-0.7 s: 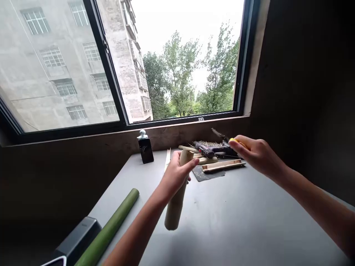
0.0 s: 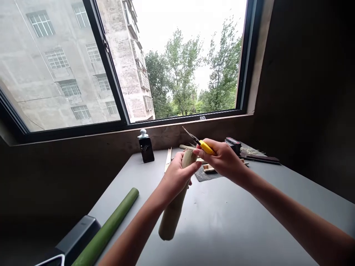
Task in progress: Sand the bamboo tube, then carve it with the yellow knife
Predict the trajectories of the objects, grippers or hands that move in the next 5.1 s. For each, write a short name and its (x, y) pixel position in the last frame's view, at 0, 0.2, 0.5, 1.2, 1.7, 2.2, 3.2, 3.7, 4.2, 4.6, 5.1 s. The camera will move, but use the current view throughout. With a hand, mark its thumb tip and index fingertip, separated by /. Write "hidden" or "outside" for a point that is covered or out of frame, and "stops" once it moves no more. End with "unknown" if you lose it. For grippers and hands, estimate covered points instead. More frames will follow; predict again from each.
pale bamboo tube: (176, 195) (172, 191) (169, 188) (167, 184) (173, 188) (173, 186) (172, 184) (174, 184) (176, 186) (179, 191) (186, 198)
yellow utility knife: (202, 144) (218, 131) (209, 140) (198, 155) (199, 153) (197, 153) (201, 156) (202, 155) (202, 154) (201, 154) (204, 152)
left hand: (202, 161)/(192, 160) (195, 156)/(186, 157) (191, 154)/(182, 154) (191, 156)/(183, 150) (192, 152)/(184, 153) (190, 152)/(180, 155) (192, 154)/(180, 152) (194, 156)/(183, 152) (194, 154)/(183, 153) (193, 154)/(184, 157) (206, 163)/(194, 163)
right hand: (197, 149)/(207, 155) (212, 137)/(218, 141) (204, 148)/(209, 148) (191, 160)/(208, 163) (192, 160)/(207, 162) (187, 157)/(200, 159) (194, 162)/(209, 163) (194, 161)/(210, 162) (194, 159)/(209, 159) (192, 158)/(205, 158) unknown

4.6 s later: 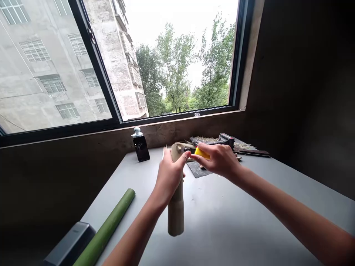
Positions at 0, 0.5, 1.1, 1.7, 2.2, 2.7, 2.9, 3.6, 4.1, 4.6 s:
pale bamboo tube: (176, 191) (184, 197) (187, 191) (175, 182) (175, 179) (177, 182) (182, 192) (178, 187) (177, 185) (175, 185)
yellow utility knife: (197, 151) (200, 149) (206, 145) (199, 150) (196, 154) (196, 153) (198, 150) (202, 152) (199, 154) (197, 152)
left hand: (190, 152)/(180, 156) (203, 160)/(191, 161) (203, 160)/(198, 159) (188, 149)/(182, 153) (193, 153)/(183, 153) (190, 153)/(180, 156) (200, 158)/(192, 162) (197, 154)/(184, 153) (192, 152)/(184, 153) (190, 151)/(181, 159)

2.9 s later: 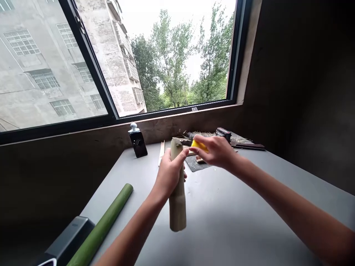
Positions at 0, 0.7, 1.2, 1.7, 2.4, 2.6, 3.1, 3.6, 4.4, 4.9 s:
pale bamboo tube: (177, 185) (173, 180) (172, 179) (170, 179) (189, 198) (178, 186) (192, 197) (199, 208) (194, 196) (194, 195)
yellow utility knife: (194, 144) (197, 146) (194, 148) (192, 147) (233, 116) (227, 116) (216, 156) (217, 173) (217, 175) (214, 172)
left hand: (195, 152)/(188, 157) (191, 148)/(180, 148) (187, 147)/(179, 148) (185, 146)/(176, 154) (203, 162)/(190, 166) (194, 153)/(184, 157) (195, 156)/(201, 173) (207, 176)/(204, 179) (212, 172)/(202, 174) (208, 170)/(199, 173)
right hand: (194, 144)/(201, 144) (191, 152)/(208, 155) (187, 153)/(200, 155) (185, 152)/(197, 150) (223, 122)/(225, 122) (223, 119)/(223, 124) (208, 163)/(203, 161) (213, 180)/(216, 177) (216, 182)/(227, 184) (213, 180)/(222, 181)

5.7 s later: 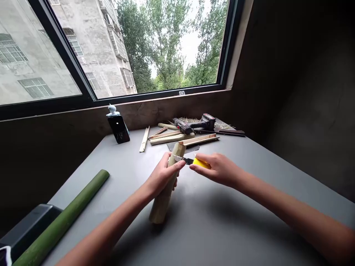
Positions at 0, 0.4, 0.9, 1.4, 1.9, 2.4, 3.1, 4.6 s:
pale bamboo tube: (168, 183) (168, 184) (171, 185) (174, 191) (173, 190) (174, 192) (181, 201) (157, 177)
yellow utility knife: (195, 162) (194, 159) (196, 157) (224, 138) (200, 167) (200, 165) (244, 132) (187, 158)
left hand: (185, 160)/(178, 163) (185, 158)/(178, 162) (187, 158)/(180, 161) (190, 163)/(183, 164) (192, 165)/(184, 167) (192, 164)/(182, 168) (200, 173)/(192, 176) (170, 158)/(165, 147)
right hand: (190, 167)/(205, 169) (189, 165)/(205, 167) (190, 158)/(204, 161) (218, 140)/(228, 149) (196, 171)/(212, 175) (196, 168)/(213, 172) (240, 129)/(248, 143) (181, 163)/(195, 165)

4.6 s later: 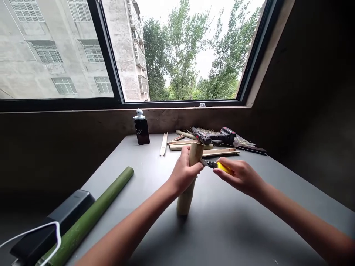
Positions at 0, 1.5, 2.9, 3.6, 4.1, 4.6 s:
pale bamboo tube: (189, 180) (190, 182) (190, 185) (197, 192) (193, 189) (210, 227)
yellow utility knife: (218, 166) (217, 168) (235, 149) (221, 166) (215, 163) (244, 142)
left hand: (204, 164)/(198, 153) (215, 168)/(201, 154) (210, 158)/(198, 157) (216, 164)/(205, 161) (212, 161)/(200, 165) (219, 174)/(211, 180)
right hand: (213, 171)/(224, 174) (216, 174)/(216, 169) (232, 150)/(237, 155) (215, 171)/(228, 175) (211, 167)/(221, 171) (231, 151)/(233, 147)

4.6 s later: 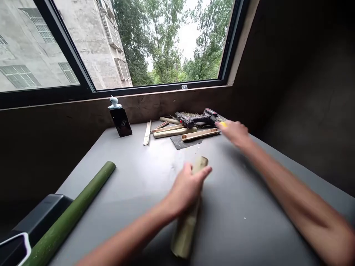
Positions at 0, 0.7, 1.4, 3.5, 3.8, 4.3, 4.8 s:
pale bamboo tube: (190, 207) (175, 186) (177, 198) (200, 220) (186, 205) (180, 204) (182, 202)
yellow utility knife: (223, 124) (212, 144) (199, 167) (229, 136) (210, 155) (200, 173) (205, 163)
left hand: (198, 158)/(193, 164) (181, 151)/(183, 160) (189, 168)/(183, 170) (210, 193)/(199, 188) (194, 170)/(191, 174) (192, 169)/(188, 177) (196, 168)/(190, 172)
right hand: (211, 134)/(213, 131) (206, 143)/(213, 151) (194, 169)/(208, 174) (219, 135)/(232, 146) (205, 157)/(222, 164) (196, 177)/(211, 180) (197, 168)/(215, 172)

